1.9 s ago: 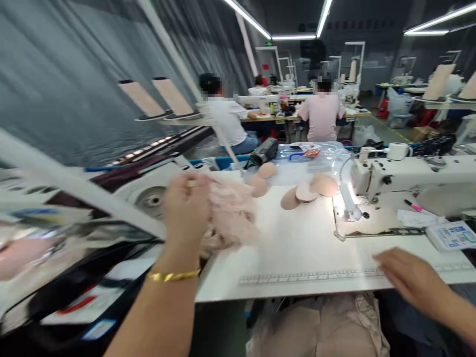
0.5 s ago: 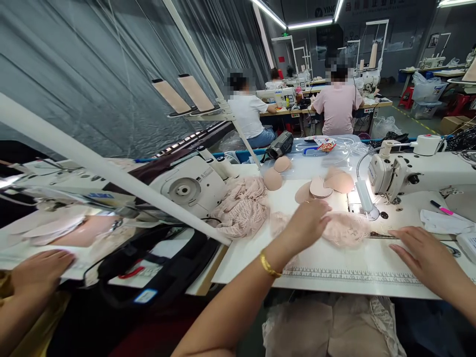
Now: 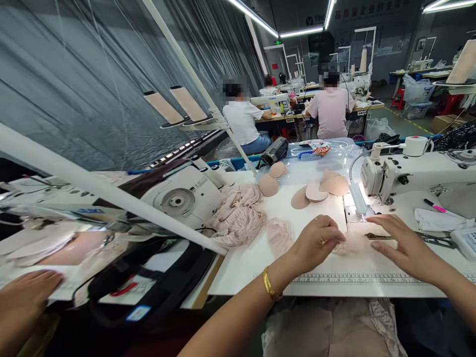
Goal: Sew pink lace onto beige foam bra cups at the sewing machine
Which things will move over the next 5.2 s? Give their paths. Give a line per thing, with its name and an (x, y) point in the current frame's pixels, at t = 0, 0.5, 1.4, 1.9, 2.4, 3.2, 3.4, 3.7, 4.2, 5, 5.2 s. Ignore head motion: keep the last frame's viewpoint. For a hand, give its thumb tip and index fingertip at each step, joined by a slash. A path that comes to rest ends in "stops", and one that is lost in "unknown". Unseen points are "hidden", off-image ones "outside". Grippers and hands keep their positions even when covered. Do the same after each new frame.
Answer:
pink lace piece: (351, 243) (343, 268) (353, 260) (351, 265) (333, 218) (329, 221) (328, 221) (333, 210) (333, 202) (334, 217) (337, 233)
beige foam bra cup: hidden hidden (337, 232) (345, 268) (355, 227) (358, 230) (359, 230) (357, 230) (358, 227) (353, 222) (347, 236)
left hand: (338, 237)/(345, 242) (345, 248)/(334, 256) (322, 243)/(327, 247) (350, 257)/(351, 232) (352, 238)/(352, 241) (355, 227)/(353, 233) (360, 228)/(357, 233) (360, 223)/(357, 224) (357, 220)/(358, 220) (359, 244)/(362, 238) (359, 259)/(365, 256)
right hand: (372, 244)/(366, 234) (368, 242)/(368, 251) (366, 215)/(357, 228) (359, 240)/(362, 248) (369, 229)/(360, 234) (376, 227)/(362, 226) (375, 227)/(361, 226) (375, 223)/(365, 224) (377, 224)/(366, 225) (361, 225)/(360, 219) (358, 241)/(355, 231)

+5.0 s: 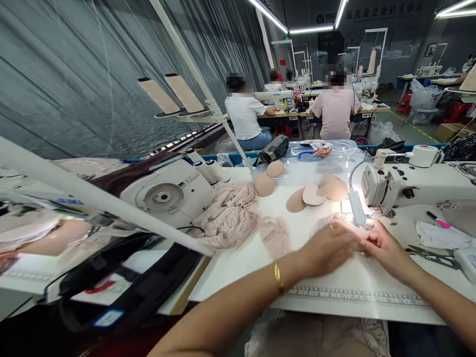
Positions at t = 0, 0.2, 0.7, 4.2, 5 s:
pink lace piece: (331, 226) (332, 244) (345, 257) (365, 250) (357, 240)
beige foam bra cup: (351, 233) (343, 249) (358, 274) (364, 235) (355, 237)
left hand: (356, 259)/(359, 252) (355, 280)/(362, 274) (355, 282)/(355, 250) unknown
right hand: (359, 237)/(358, 230) (355, 256)/(352, 244) (379, 251)/(364, 234) (386, 231)/(377, 235) (365, 246)/(357, 238)

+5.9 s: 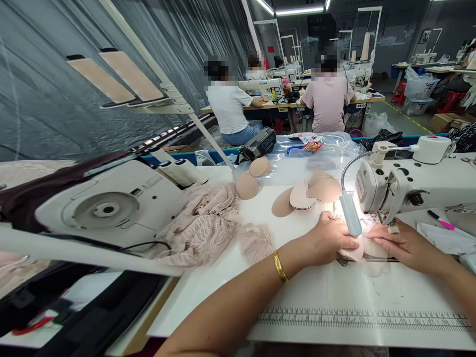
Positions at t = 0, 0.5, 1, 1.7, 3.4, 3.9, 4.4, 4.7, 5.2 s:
pink lace piece: (372, 248) (368, 247) (369, 247) (371, 246) (339, 206) stops
pink lace piece: (255, 242) (255, 242) (255, 242) (255, 242) (255, 242) (257, 258) (347, 303) (361, 316) (340, 330)
beige foam bra cup: (353, 248) (354, 241) (355, 241) (356, 240) (341, 202) stops
right hand: (377, 239)/(365, 242) (373, 235)/(362, 236) (377, 235)/(370, 236) (379, 232)/(375, 231) (373, 234)/(363, 225) (370, 258)/(360, 250) (344, 273)/(341, 273) (361, 283)/(361, 293) (356, 285)/(357, 280)

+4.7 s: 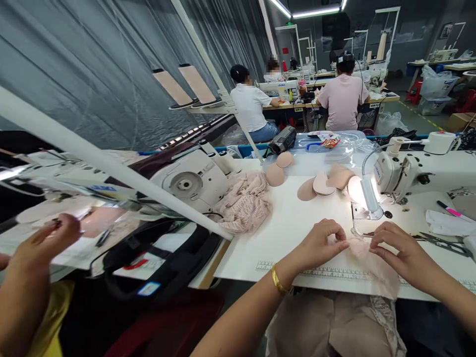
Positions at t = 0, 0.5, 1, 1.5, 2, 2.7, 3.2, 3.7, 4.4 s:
pink lace piece: (373, 264) (358, 269) (349, 253) (349, 251) (355, 265) (336, 208) (340, 207) (341, 207) (343, 204)
beige foam bra cup: (306, 190) (306, 190) (301, 190) (308, 218) (351, 235) (353, 222) (363, 225) stops
left hand: (350, 245)/(345, 245) (354, 233)/(349, 232) (300, 192)/(300, 188) (299, 210)/(305, 211) (336, 232)/(332, 233) (355, 245)/(351, 245) (355, 229)/(353, 235) (356, 230)/(357, 234) (363, 222)/(364, 226)
right hand: (374, 246)/(373, 254) (371, 242)/(370, 245) (368, 223)/(369, 233) (367, 223)/(368, 233) (371, 225)/(368, 234) (371, 230)/(363, 236) (381, 230)/(367, 231) (381, 232)/(369, 234) (381, 225)/(369, 222)

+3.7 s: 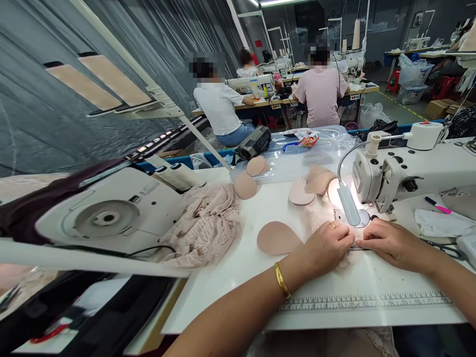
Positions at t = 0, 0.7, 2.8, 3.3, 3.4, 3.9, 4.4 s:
pink lace piece: (323, 218) (326, 214) (334, 284) (341, 274) (341, 272) (339, 270) (342, 261)
beige foam bra cup: (351, 238) (352, 237) (361, 308) (362, 295) (361, 296) (362, 289) (366, 280)
left hand: (343, 242)/(345, 247) (350, 232)/(352, 235) (321, 255)/(344, 258) (346, 275)/(349, 254) (343, 270)/(348, 252) (340, 263)/(342, 246) (355, 260)/(354, 243)
right hand: (370, 243)/(357, 247) (370, 232)/(357, 230) (379, 321)/(369, 303) (380, 278)/(376, 257) (378, 276)/(376, 256) (381, 268)/(377, 246) (383, 270)/(382, 238)

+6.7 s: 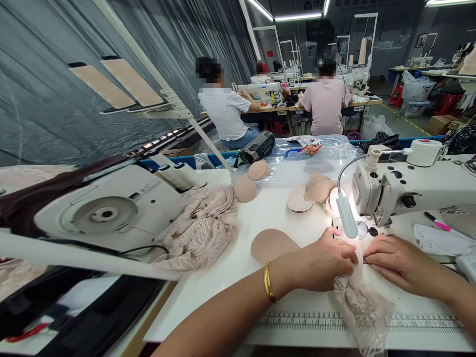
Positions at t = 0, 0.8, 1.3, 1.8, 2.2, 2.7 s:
pink lace piece: (364, 309) (358, 284) (360, 268) (364, 258) (368, 244) (360, 241)
beige foam bra cup: (357, 263) (352, 251) (354, 246) (357, 242) (362, 234) (355, 235)
left hand: (341, 279)/(337, 283) (330, 251)/(334, 262) (338, 240)/(339, 249) (346, 238)/(342, 246) (355, 233)/(350, 243) (348, 249)/(351, 240)
right hand: (375, 266)/(363, 269) (374, 273)/(359, 275) (374, 262)/(361, 260) (374, 248)/(365, 246) (376, 237)/(378, 243) (374, 247)/(364, 238)

